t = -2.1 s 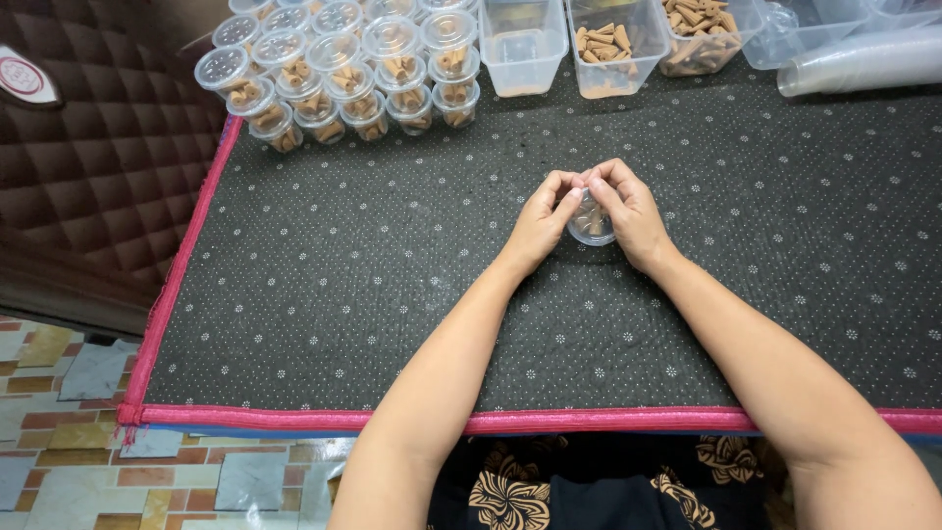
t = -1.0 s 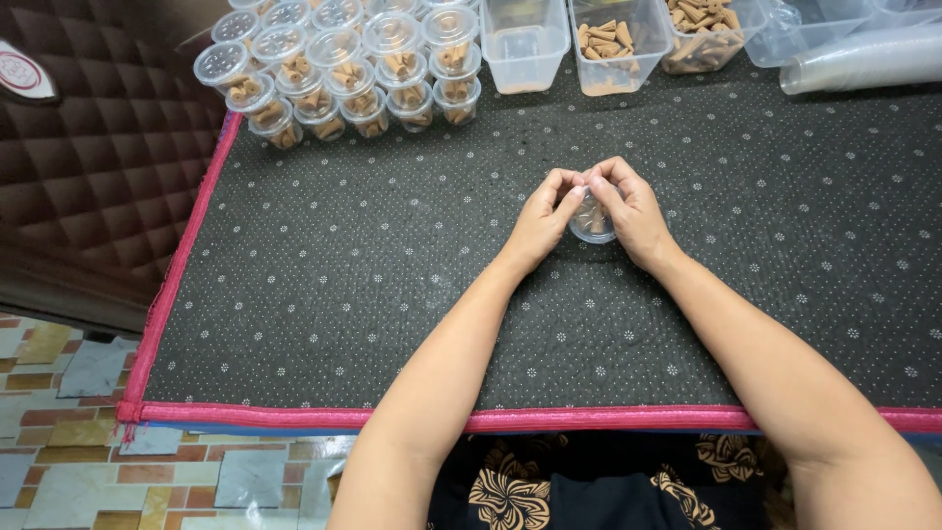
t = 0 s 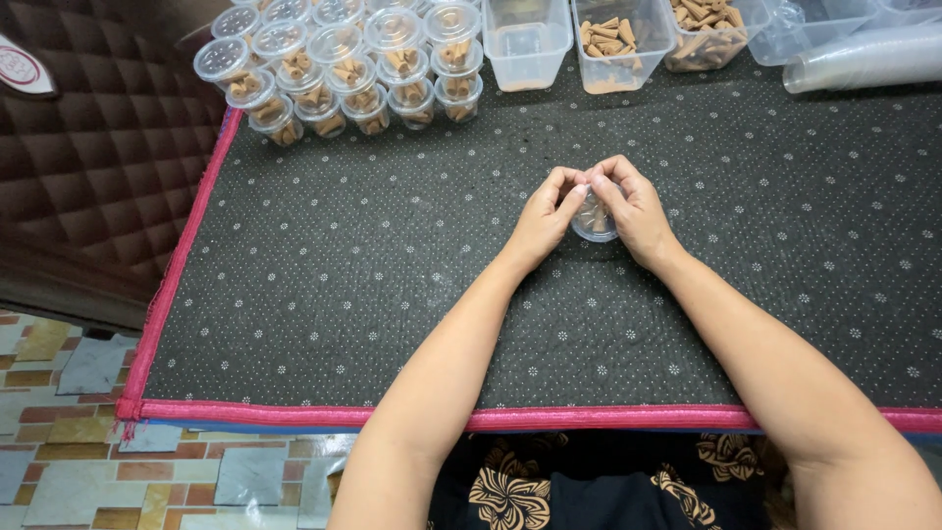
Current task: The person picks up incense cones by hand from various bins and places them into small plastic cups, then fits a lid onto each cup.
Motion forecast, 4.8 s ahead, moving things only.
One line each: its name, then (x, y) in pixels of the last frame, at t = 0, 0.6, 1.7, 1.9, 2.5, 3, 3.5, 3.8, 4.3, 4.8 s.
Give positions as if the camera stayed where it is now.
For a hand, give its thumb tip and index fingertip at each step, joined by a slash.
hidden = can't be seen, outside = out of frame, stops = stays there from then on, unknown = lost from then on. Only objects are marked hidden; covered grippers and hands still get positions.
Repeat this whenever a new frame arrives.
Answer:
lidded plastic cup of incense cones: (595, 215) (598, 209) (603, 203) (595, 208) (592, 214) (595, 212) (589, 208) (600, 199) (605, 197) (595, 200)
left hand: (585, 188)/(587, 183) (591, 194)/(589, 177) (589, 193)/(581, 173) (579, 182)/(579, 178) (580, 183)/(578, 172) (580, 184)/(575, 173) (575, 180)/(569, 165) (594, 199)/(577, 169) (596, 198)/(575, 167) (578, 179)/(565, 161)
right hand: (593, 175)/(589, 184) (605, 168)/(600, 174) (609, 168)/(604, 168) (600, 173)/(597, 173) (590, 181)/(589, 180) (593, 180)/(588, 177) (593, 176)/(587, 174) (611, 165)/(603, 161) stops

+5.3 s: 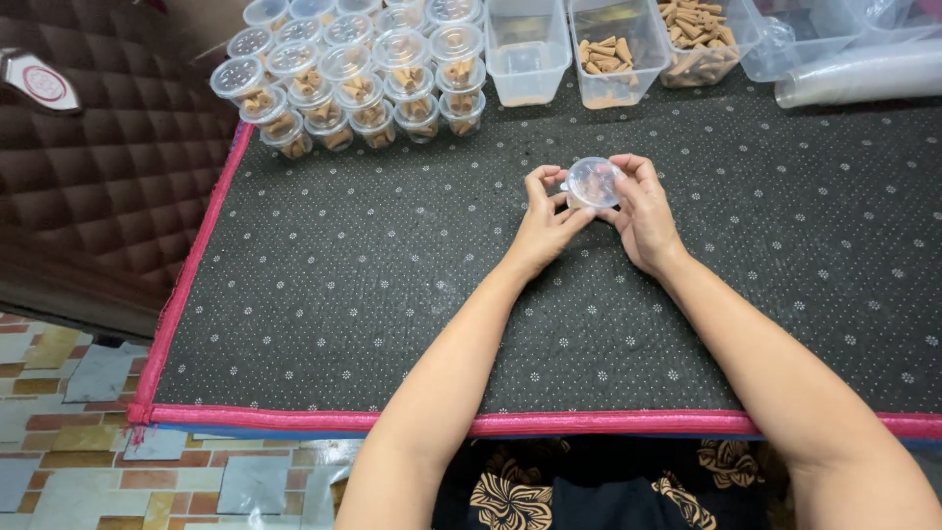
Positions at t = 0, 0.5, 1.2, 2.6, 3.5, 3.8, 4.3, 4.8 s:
lidded plastic cup of incense cones: (593, 185) (560, 176) (318, 165) (272, 168) stops
left hand: (593, 212)/(557, 172) (555, 191)/(536, 186) (291, 179)/(303, 166) (232, 179)/(252, 171) (236, 181)/(253, 170) (238, 182)/(254, 171) (240, 180)/(255, 173) (243, 183)/(260, 183)
right hand: (617, 174)/(613, 161) (578, 171)/(583, 156) (330, 160)/(346, 146) (291, 191)/(297, 152) stops

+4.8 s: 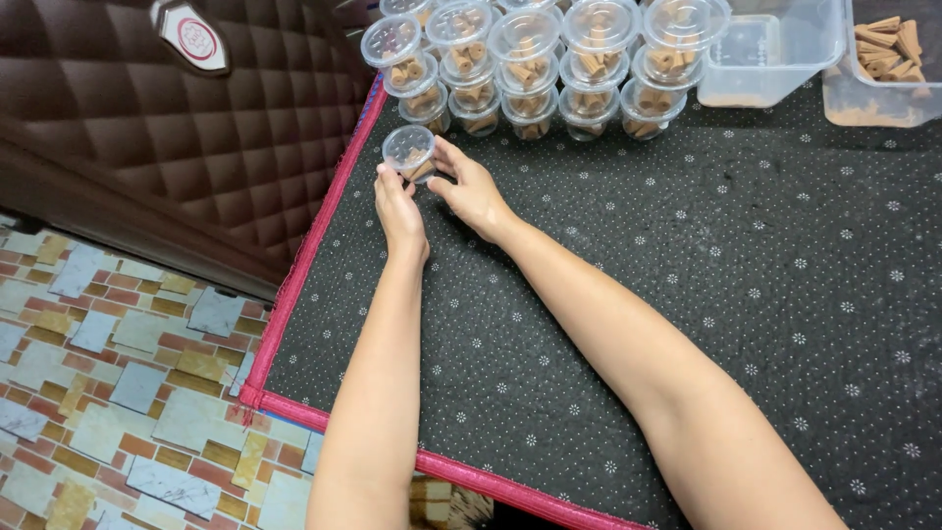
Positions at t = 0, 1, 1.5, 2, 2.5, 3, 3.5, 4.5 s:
left hand: (379, 165)/(392, 162) (370, 169)/(369, 156) (448, 184)/(423, 152) (665, 237)/(687, 226) outside outside outside (918, 191)/outside
right hand: (427, 180)/(432, 136) (439, 182)/(450, 138) (728, 228)/(701, 217) outside outside outside outside outside

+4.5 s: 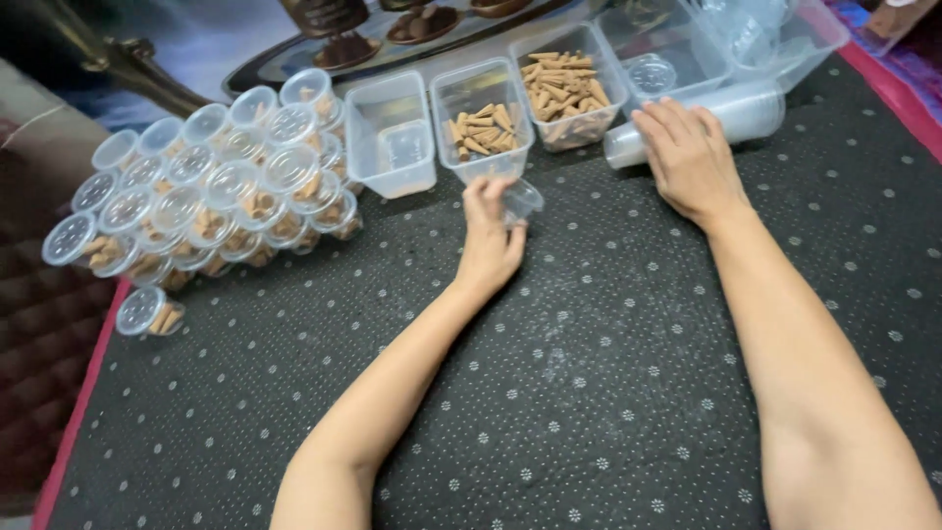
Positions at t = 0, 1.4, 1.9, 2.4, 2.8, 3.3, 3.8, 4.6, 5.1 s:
stack of empty plastic cups: (695, 125) (637, 127) stops
open clear plastic cup: (517, 203) (479, 196) (466, 199) (475, 198) stops
brown incense cone: hidden hidden (461, 189) (474, 206) stops
left hand: (516, 224)/(512, 181) (498, 218)/(459, 177) (489, 208)/(449, 175) (495, 213)/(459, 177) (490, 210)/(456, 173) (494, 216)/(473, 175) (498, 218)/(473, 176) (486, 205)/(466, 174) (494, 212)/(468, 174)
right hand: (651, 145)/(636, 114) (481, 133)/(485, 128) (456, 188)/(455, 188) (452, 119)/(481, 131) (439, 138)/(488, 176) (439, 139)/(497, 179) (436, 136)/(492, 182) (444, 137)/(473, 151) (439, 141)/(464, 162)

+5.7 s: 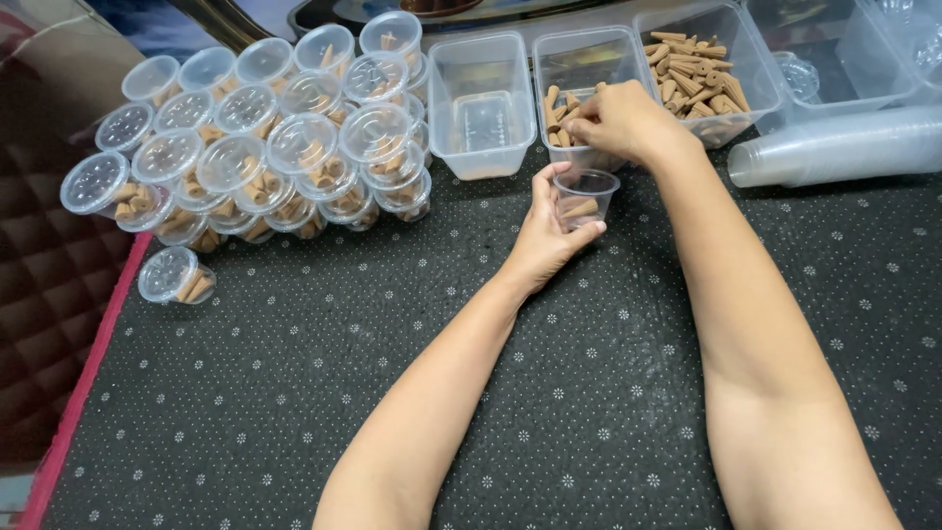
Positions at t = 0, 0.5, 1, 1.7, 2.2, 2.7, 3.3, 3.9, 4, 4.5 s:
brown incense cone: hidden hidden hidden (590, 157) (577, 179) (580, 200) (579, 200) (578, 190) (574, 189) hidden
brown incense cone: hidden hidden hidden hidden hidden hidden hidden (595, 127) (589, 137) (574, 177)
left hand: (603, 223)/(571, 166) (605, 224)/(573, 166) (605, 225)/(573, 165) (590, 225)/(563, 168) (592, 223)/(565, 161) (592, 222)/(562, 164) (595, 222)/(565, 161) (597, 222)/(571, 156) (595, 218)/(560, 154) (594, 215)/(556, 152)
right hand: (570, 122)/(576, 135) (562, 120)/(570, 176) (560, 121)/(578, 157) (588, 154)/(582, 150) (566, 162)/(564, 167) (547, 109)/(579, 176) (556, 133)/(588, 162) (618, 121)/(611, 124) (611, 129)/(607, 132) (600, 166)/(581, 172)

